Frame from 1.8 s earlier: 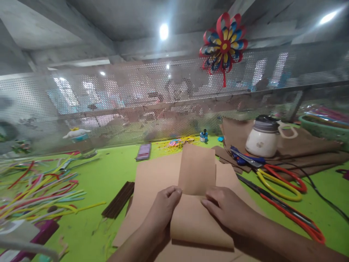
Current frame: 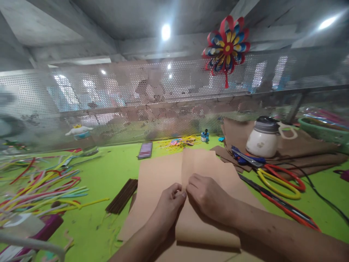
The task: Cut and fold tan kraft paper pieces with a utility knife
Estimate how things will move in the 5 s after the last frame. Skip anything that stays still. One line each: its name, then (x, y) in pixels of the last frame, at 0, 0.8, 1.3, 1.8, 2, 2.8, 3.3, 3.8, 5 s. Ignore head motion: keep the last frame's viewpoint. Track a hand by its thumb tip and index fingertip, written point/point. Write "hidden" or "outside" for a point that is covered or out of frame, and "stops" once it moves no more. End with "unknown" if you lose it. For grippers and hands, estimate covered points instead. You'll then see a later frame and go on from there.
folded tan kraft paper strip: (204, 210) (204, 210) (204, 194) (200, 191) (203, 196) (203, 210) (203, 207) (202, 196) (201, 190)
left hand: (190, 193)/(187, 197) (192, 193)/(190, 195) (191, 190)/(187, 194) (187, 184)/(182, 196) (189, 187)/(184, 199) (188, 192)/(181, 198) (188, 193)/(179, 198) (188, 187)/(179, 198) (194, 190)/(191, 181)
right hand: (192, 191)/(190, 198) (191, 191)/(188, 197) (227, 151)/(221, 154) (237, 180)/(245, 193) (217, 183)/(215, 186) (203, 192)/(204, 197) (205, 187)/(205, 194) (240, 168)/(235, 166) (210, 179)/(222, 196)

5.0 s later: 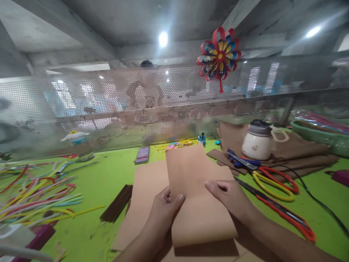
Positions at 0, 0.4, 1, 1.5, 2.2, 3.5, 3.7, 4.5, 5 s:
folded tan kraft paper strip: (196, 195) (194, 195) (194, 193) (195, 187) (195, 188) (198, 201) (199, 205) (205, 202) (190, 202)
left hand: (189, 195)/(187, 186) (186, 194)/(184, 186) (187, 192)/(184, 183) (190, 198)/(188, 181) (189, 199)/(187, 183) (185, 190)/(191, 199) (184, 191)/(193, 198) (168, 180)/(184, 185) (188, 205)/(197, 190)

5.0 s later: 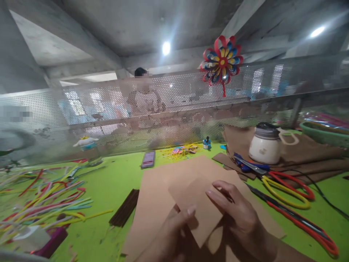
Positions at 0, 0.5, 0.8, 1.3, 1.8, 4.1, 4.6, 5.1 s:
folded tan kraft paper strip: (197, 205) (194, 198) (199, 200) (202, 200) (208, 204) (207, 203) (206, 203) (207, 207)
left hand: (197, 208)/(205, 193) (198, 210)/(197, 189) (203, 217)/(205, 196) (219, 219)/(215, 199) (223, 224)/(219, 197) (203, 221)/(204, 219) (203, 223)/(202, 215) (201, 219)/(203, 226)
right hand: (222, 206)/(207, 193) (223, 213)/(210, 190) (217, 191)/(206, 192) (215, 219)/(204, 206) (215, 220)/(206, 178) (220, 221)/(207, 210) unknown

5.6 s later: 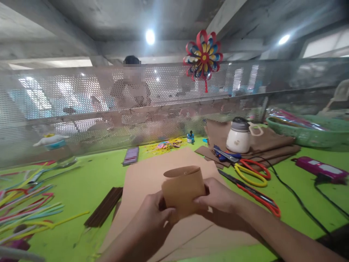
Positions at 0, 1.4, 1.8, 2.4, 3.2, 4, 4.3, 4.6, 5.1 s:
folded tan kraft paper strip: (184, 194) (189, 204) (191, 206) (193, 209) (192, 215) (191, 215) (190, 214) (185, 221) (189, 208)
left hand: (174, 218)/(182, 210) (176, 222)/(182, 216) (183, 221)/(186, 220) (186, 209)/(184, 195) (172, 218)/(173, 221) (181, 236)/(178, 223) (180, 236)/(181, 224) (179, 235)/(180, 221) (178, 234)/(179, 221)
right hand: (197, 204)/(191, 197) (167, 189)/(176, 183) (169, 191)/(176, 186) (171, 188)/(173, 183) (170, 190)/(171, 189) (168, 192)/(170, 190) (167, 190)/(170, 186) (199, 228)/(192, 224) (221, 261)/(199, 227)

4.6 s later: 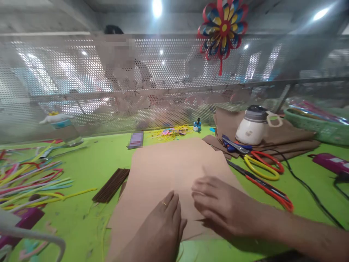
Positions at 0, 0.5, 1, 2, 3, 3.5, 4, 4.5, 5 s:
folded tan kraft paper strip: (190, 205) (193, 193) (194, 192) (190, 194) (187, 194) (191, 197) (192, 197) (192, 195) (191, 194)
left hand: (182, 217)/(183, 205) (181, 216)/(183, 204) (183, 215)/(183, 204) (179, 216)/(181, 202) (180, 218)/(180, 212) (184, 202)/(186, 183) (180, 201)/(183, 183) (181, 200)/(183, 183) (176, 198)/(176, 176)
right hand: (204, 213)/(197, 209) (226, 245)/(204, 212) (236, 254)/(211, 215) (217, 216)/(202, 188) (207, 219)/(195, 197) (208, 219)/(197, 202) (222, 228)/(210, 209) (218, 234)/(208, 210) (198, 177)/(198, 172)

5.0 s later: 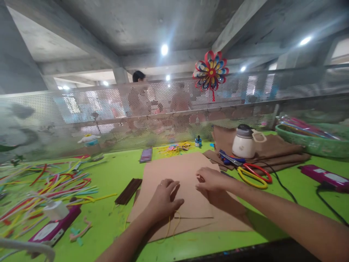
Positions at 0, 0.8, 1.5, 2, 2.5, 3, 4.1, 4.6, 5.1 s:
folded tan kraft paper strip: (192, 199) (193, 191) (197, 188) (199, 186) (201, 182) stops
orange and black utility knife: (250, 190) (250, 190) (250, 190) (254, 185) (226, 183) (229, 198) (226, 194) (225, 197) (229, 198)
left hand: (180, 200)/(179, 183) (177, 193)/(182, 188) (184, 210)/(186, 184) (189, 213)/(186, 182) (188, 212)/(185, 178) (183, 218)/(182, 184) (187, 204)/(196, 192) unknown
right hand: (197, 184)/(198, 180) (204, 185)/(205, 188) (248, 171)/(250, 174) (249, 184)/(247, 185) (226, 186)/(222, 186) (237, 200)/(229, 201) (232, 199)/(226, 198) stops

